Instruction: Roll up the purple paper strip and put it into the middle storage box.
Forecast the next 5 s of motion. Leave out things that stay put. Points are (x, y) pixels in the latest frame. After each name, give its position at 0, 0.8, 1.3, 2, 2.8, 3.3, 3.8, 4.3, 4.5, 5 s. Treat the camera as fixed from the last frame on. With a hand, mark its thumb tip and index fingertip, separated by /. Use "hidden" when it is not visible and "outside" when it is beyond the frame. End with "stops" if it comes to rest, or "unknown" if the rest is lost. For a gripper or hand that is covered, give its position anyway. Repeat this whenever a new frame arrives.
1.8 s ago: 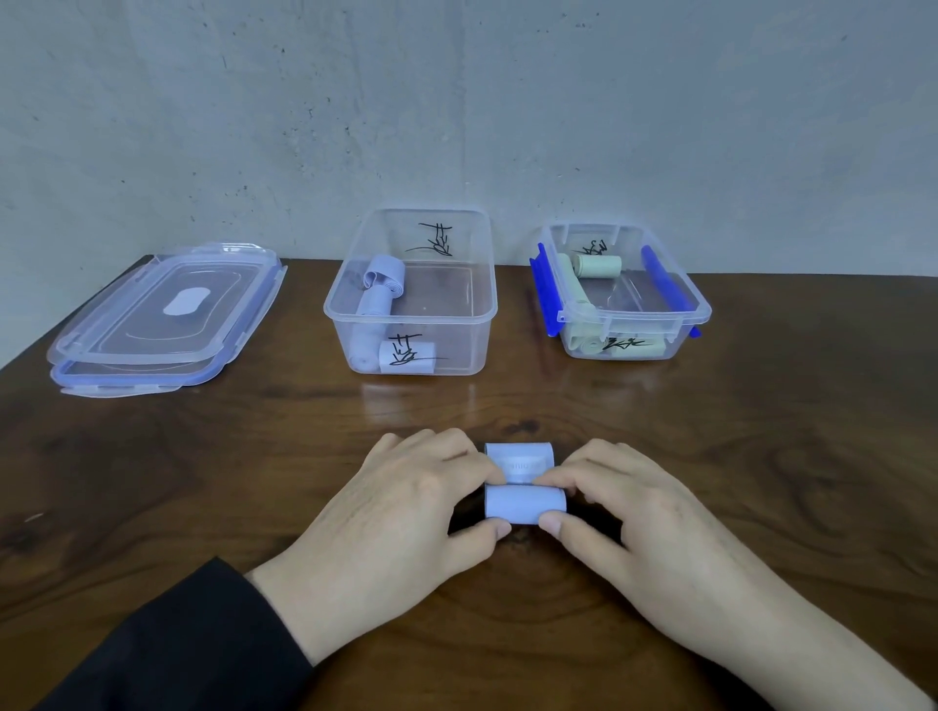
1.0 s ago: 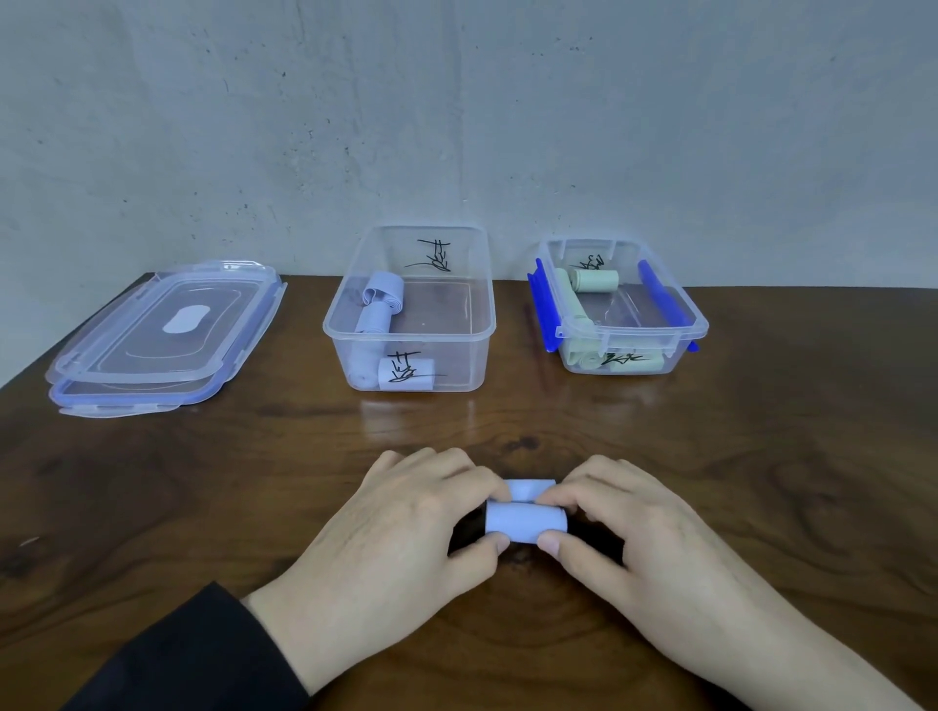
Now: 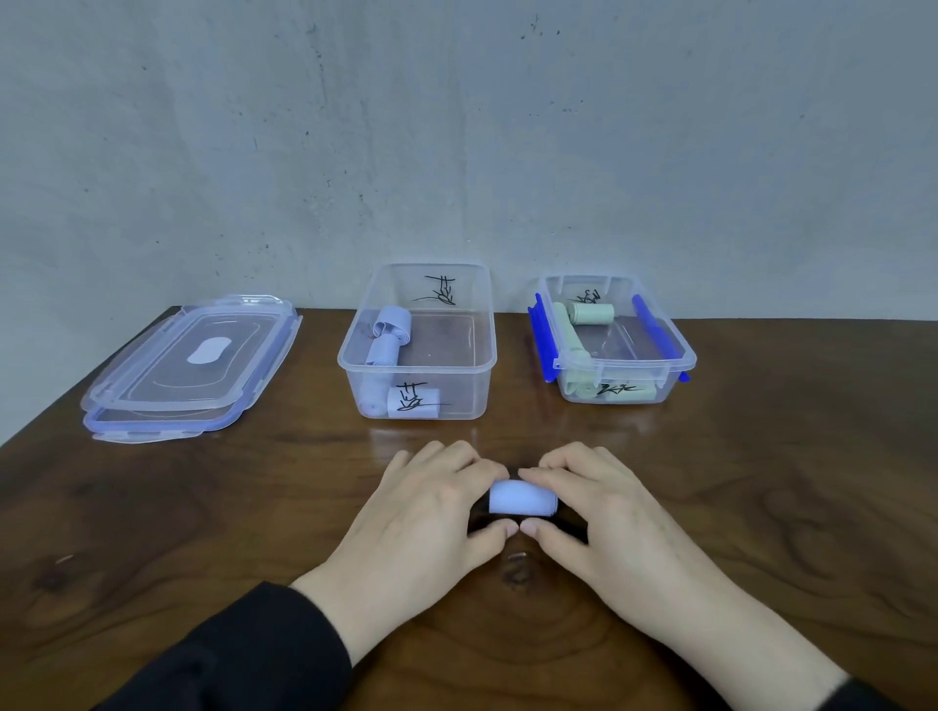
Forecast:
purple paper strip: (523, 498) (547, 480) (528, 476) (439, 397) (446, 277) (423, 300) (412, 308) stops
left hand: (519, 521)/(514, 481) (522, 499)/(560, 449) (512, 457)/(532, 468) (413, 376)/(442, 400) (275, 328)/(306, 337) (348, 305)/(374, 311) (356, 315)/(374, 304) (355, 313)/(371, 302) (352, 311)/(368, 299) (307, 308)/(296, 355)
right hand: (524, 524)/(514, 474) (540, 502)/(544, 484) (538, 476)/(524, 447) (450, 354)/(433, 341) (454, 283)/(458, 279) (421, 299)/(446, 299) (423, 305)/(426, 304) (423, 306)/(436, 298) (426, 294)/(438, 292) (352, 345)/(388, 395)

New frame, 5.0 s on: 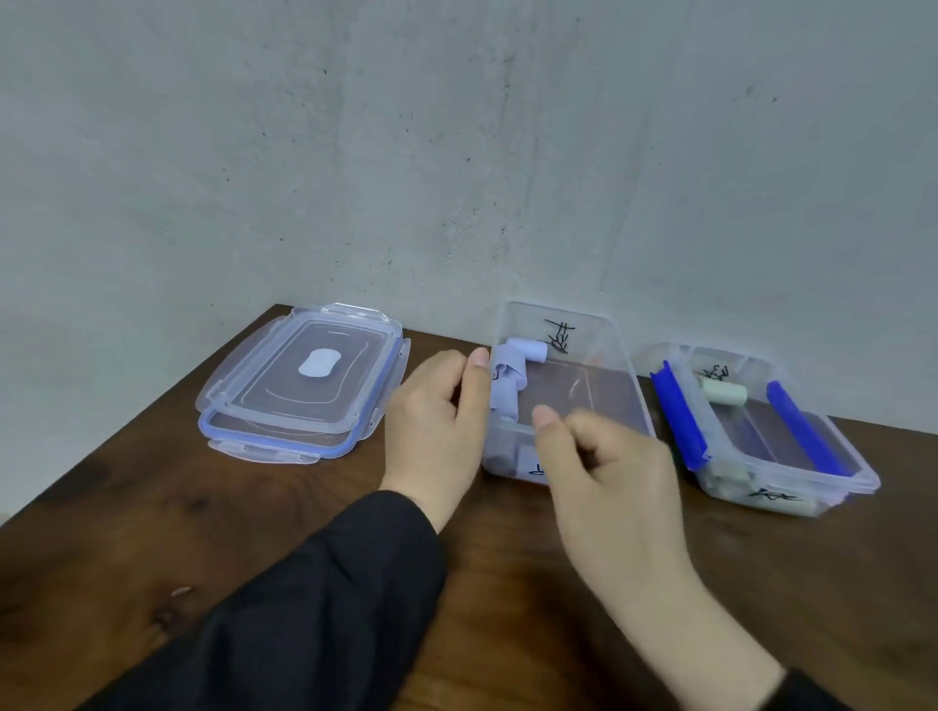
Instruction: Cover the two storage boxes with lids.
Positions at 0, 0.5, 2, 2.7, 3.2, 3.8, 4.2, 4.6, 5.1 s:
clear lid with sticker: (314, 365) (316, 368) (790, 402) (778, 405) stops
clear lid with blue rim: (303, 391) (303, 391) (303, 391) (303, 391) (303, 391) (303, 391) (312, 375) (399, 318) (618, 325)
large clear storage box: (564, 399) (564, 399) (564, 399) (564, 399) (564, 399) (564, 399) (564, 399) (571, 430) (577, 464)
left hand: (471, 354)/(456, 405) (339, 432)/(339, 456) (756, 423)/(733, 391) (765, 429)/(691, 378) (776, 423)/(716, 373) (402, 450)/(388, 423) (352, 434)/(338, 454) (330, 328)/(352, 352) (486, 358)/(527, 355)
right hand: (539, 414)/(590, 488) (490, 519)/(518, 575) (888, 436)/(871, 423) (862, 436)/(888, 417) (863, 439)/(854, 413) (701, 503)/(762, 575) (621, 487)/(623, 432) (608, 492)/(599, 469) (743, 419)/(737, 427)

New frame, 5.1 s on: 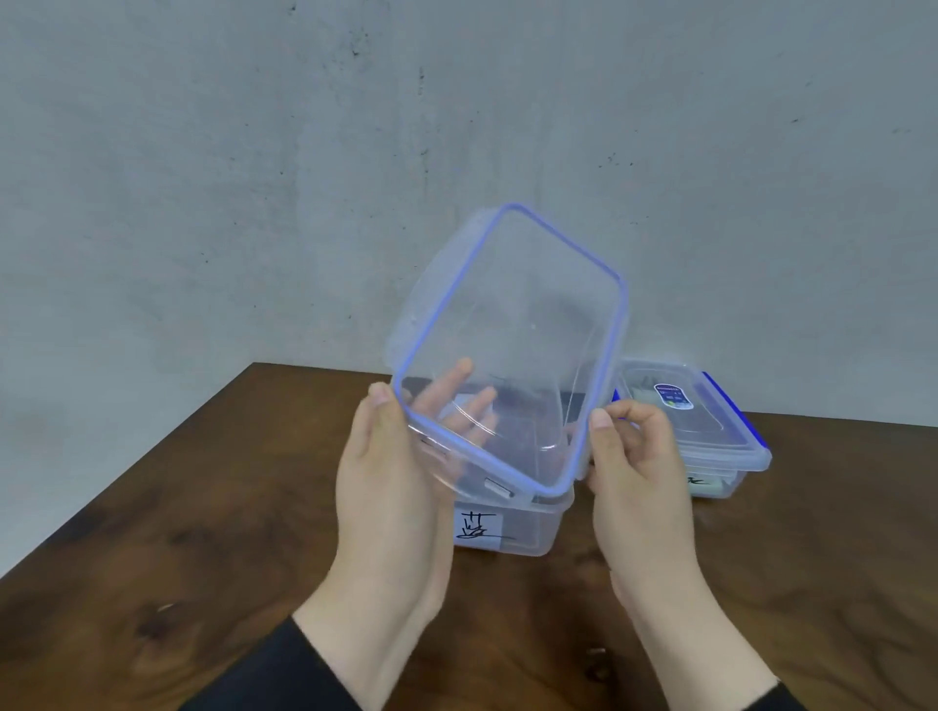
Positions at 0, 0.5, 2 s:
clear lid with blue rim: (509, 349) (496, 428) (493, 426)
left hand: (381, 379)/(420, 376) (415, 413)/(387, 455) (416, 418)/(410, 383)
right hand: (601, 410)/(595, 416) (575, 435)/(574, 430) (549, 386)/(552, 366)

